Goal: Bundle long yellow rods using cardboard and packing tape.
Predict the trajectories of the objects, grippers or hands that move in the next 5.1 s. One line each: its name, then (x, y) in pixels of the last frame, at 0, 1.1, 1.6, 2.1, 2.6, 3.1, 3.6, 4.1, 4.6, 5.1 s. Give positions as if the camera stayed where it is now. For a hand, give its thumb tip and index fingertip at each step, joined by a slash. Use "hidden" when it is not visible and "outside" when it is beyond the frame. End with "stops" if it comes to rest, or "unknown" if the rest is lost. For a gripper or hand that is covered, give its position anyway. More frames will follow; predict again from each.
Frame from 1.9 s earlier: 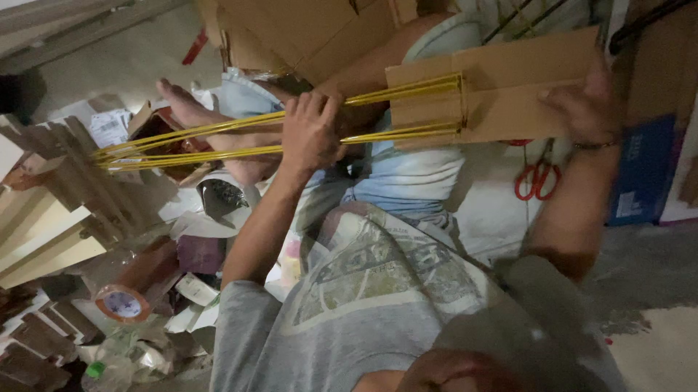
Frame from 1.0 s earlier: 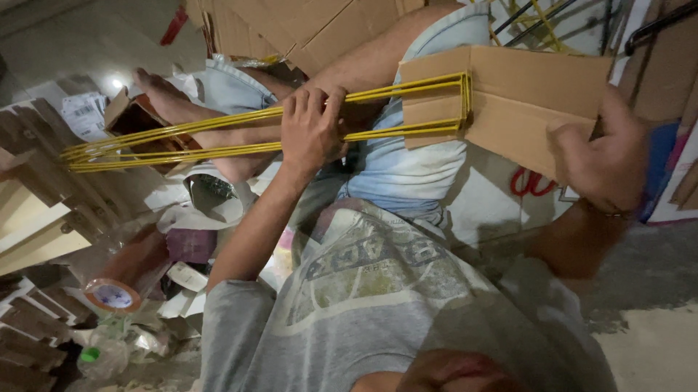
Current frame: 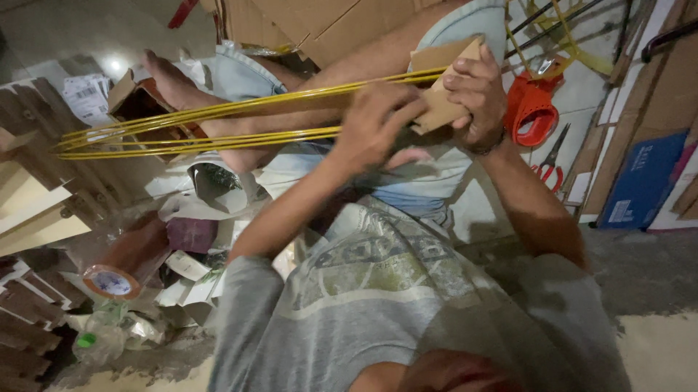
bundle of yellow hairpin rods: (262, 120) (262, 125) (260, 122) (258, 123) (251, 124) (256, 121) (249, 119) (251, 124) (245, 123) (229, 130)
small cardboard piece: (445, 87) (458, 93) (457, 97) (459, 97) (461, 97) (461, 73) (463, 65) (448, 69) (457, 74) (452, 82)
left hand: (430, 157)/(423, 104) (455, 68)/(436, 83) (453, 71)/(437, 82) (456, 71)/(455, 71) (448, 101)/(454, 60) (467, 106)/(451, 40) (454, 53)/(440, 48) (432, 100)/(437, 49) (435, 114)/(440, 65) (434, 107)/(436, 82)
right hand: (462, 130)/(452, 97) (469, 107)/(477, 90) (482, 74)/(488, 47) (490, 102)/(486, 43) (453, 94)/(454, 70) (488, 96)/(496, 56) (427, 130)/(472, 100) (454, 86)/(453, 55) (512, 116)/(547, 100) (520, 113)/(555, 104)

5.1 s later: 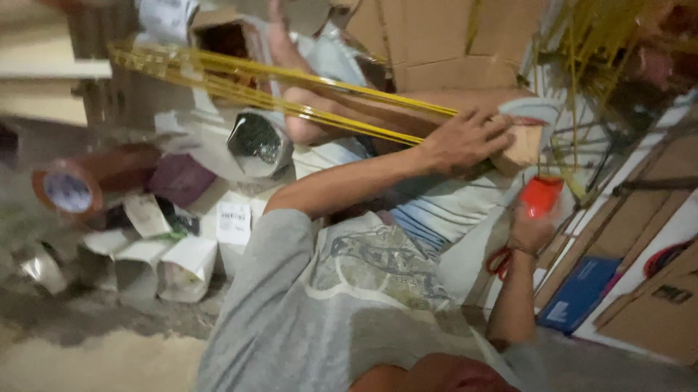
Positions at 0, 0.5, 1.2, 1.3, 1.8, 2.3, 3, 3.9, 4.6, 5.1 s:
bundle of yellow hairpin rods: (311, 100) (320, 103) (319, 94) (314, 97) (326, 96) (347, 103) (350, 79) (356, 83) (341, 90) (351, 75)
small cardboard piece: (520, 144) (527, 164) (538, 142) (537, 142) (527, 148) (562, 139) (553, 97) (546, 113) (552, 146) (550, 121)
red tape dispenser: (539, 197) (654, 193) (486, 240) (487, 239) (495, 240) (517, 220) (528, 177) (523, 215) (535, 223) (525, 209)
left hand: (494, 158)/(510, 138) (503, 166)/(515, 159) (510, 162)/(554, 120) (541, 156)/(571, 120) (496, 168)/(508, 170) (505, 151)/(559, 165) (467, 80)/(494, 48) (450, 116)/(464, 116) (513, 158)/(556, 111) (516, 105)/(532, 72)
right hand: (529, 198)/(562, 199) (663, 227)/outside (500, 255)/(507, 235) (503, 254)/(507, 233) (517, 250)/(516, 228) (524, 242)/(533, 223) (555, 192)/(528, 192) (530, 232)/(515, 229) (539, 237)/(531, 234) (549, 217)/(523, 222)

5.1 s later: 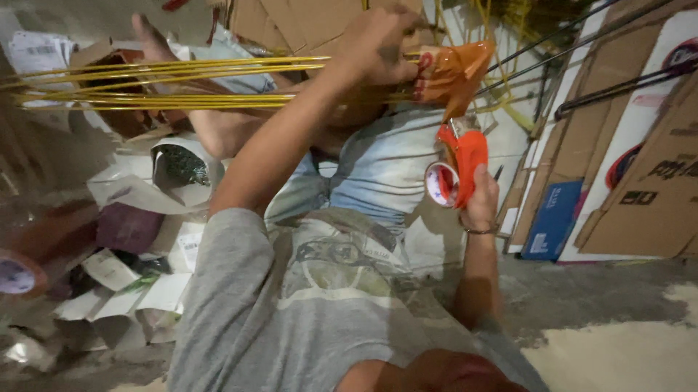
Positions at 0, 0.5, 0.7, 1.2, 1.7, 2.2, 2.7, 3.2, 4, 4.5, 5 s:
bundle of yellow hairpin rods: (240, 85) (260, 96) (257, 103) (258, 86) (281, 91) (266, 97) (254, 82) (254, 86) (244, 92) (285, 84) (268, 87)
small cardboard piece: (453, 73) (467, 60) (466, 49) (451, 17) (484, 55) (464, 62) (458, 52) (466, 68) (467, 142) (474, 102) (469, 109)
red tape dispenser: (459, 166) (472, 151) (474, 132) (468, 154) (476, 159) (481, 129) (473, 144) (471, 182) (465, 188) (450, 189) (450, 189)
left hand: (415, 67)/(420, 28) (343, 104)/(348, 82) (370, 80)/(353, 61) (361, 57)/(375, 22) (364, 115)/(376, 67) (370, 100)/(358, 98) (397, 63)/(421, 27) (397, 67)/(427, 36) (397, 141)/(394, 127) (515, 119)/(536, 97) (425, 125)/(451, 115)
right hand: (485, 167)/(466, 177) (497, 153)/(466, 157) (503, 137)/(477, 147) (488, 165)/(472, 167) (481, 179)/(472, 173) (497, 147)/(482, 149) (488, 155)/(475, 162) (487, 189)/(471, 192) (467, 189)/(469, 195) (498, 157)/(506, 136) (467, 163)/(470, 149)

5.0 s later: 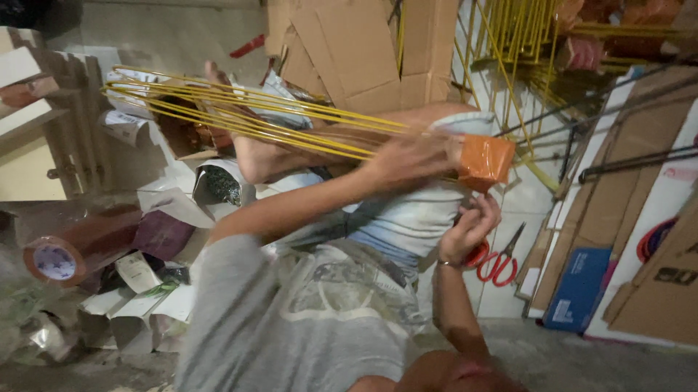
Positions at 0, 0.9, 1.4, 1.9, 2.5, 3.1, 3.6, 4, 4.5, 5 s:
bundle of yellow hairpin rods: (300, 123) (354, 70) outside outside outside stops
bundle of yellow hairpin rods: hidden hidden hidden hidden hidden hidden hidden outside (519, 10) (510, 17)
left hand: (439, 171)/(463, 164) (376, 91)/(350, 58) (293, 104)/(263, 69) (281, 134)/(261, 113) (283, 135)/(269, 120) stops
right hand: (478, 211)/(482, 198) (319, 213)/(335, 194) (384, 27)/(395, 46) unknown

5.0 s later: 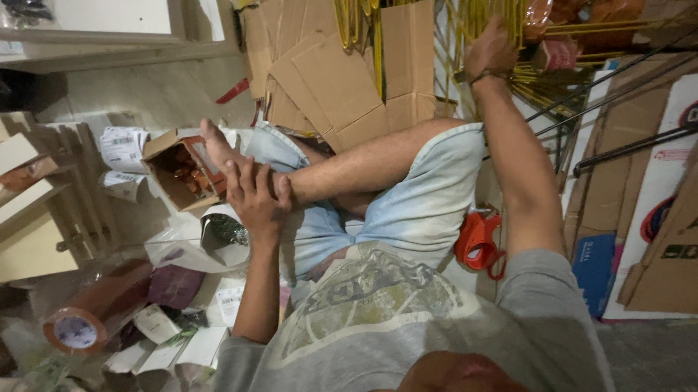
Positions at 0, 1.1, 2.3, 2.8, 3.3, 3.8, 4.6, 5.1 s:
bundle of yellow hairpin rods: (489, 24) (614, 38) (415, 133) (456, 138) (471, 193) (457, 201) (438, 221) (456, 208)
left hand: (282, 177)/(269, 164) (286, 173)/(273, 163) (207, 247)/(153, 239) (300, 185)/(272, 157) (365, 234)/(363, 209) (386, 250)/(373, 225) (392, 256)/(398, 232) (422, 272)/(422, 232)
right hand: (474, 43)/(493, 20) outside (420, 132)/(441, 120) (497, 117)/(524, 110) (503, 173)/(523, 166) (466, 208)/(493, 189) (410, 280)/(425, 238) (457, 221)/(472, 183)

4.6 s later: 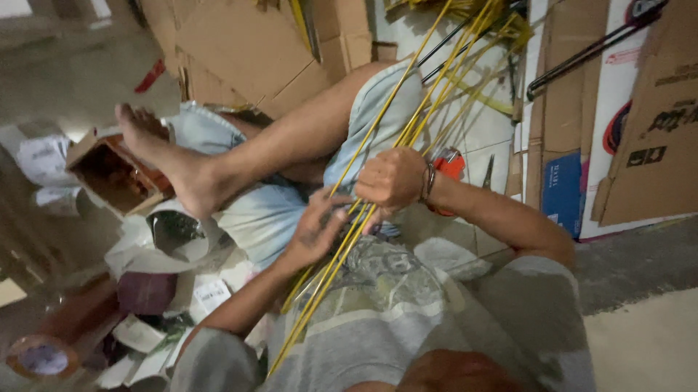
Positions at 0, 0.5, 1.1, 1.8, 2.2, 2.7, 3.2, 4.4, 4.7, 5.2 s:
bundle of yellow hairpin rods: (382, 174) (401, 158) (407, 145) (394, 154) (368, 148) (386, 150) (362, 156) (340, 163) (342, 147) (338, 142)
left hand: (346, 220)/(348, 194) (378, 230)/(374, 190) (377, 208)/(386, 199) (311, 234)/(313, 218) (303, 233)/(282, 216) (339, 231)/(311, 213) (272, 232)/(256, 203) (280, 255)/(273, 220) (290, 219)/(271, 185) (285, 191)/(271, 162)
right hand: (363, 240)/(371, 194) (407, 172)/(415, 129) (409, 152)/(426, 97) (345, 204)/(369, 178) (308, 215)/(328, 184) (335, 204)/(352, 186) (445, 150)/(443, 130) (357, 157)/(365, 152) (359, 156)/(369, 140) (329, 129)/(340, 114)

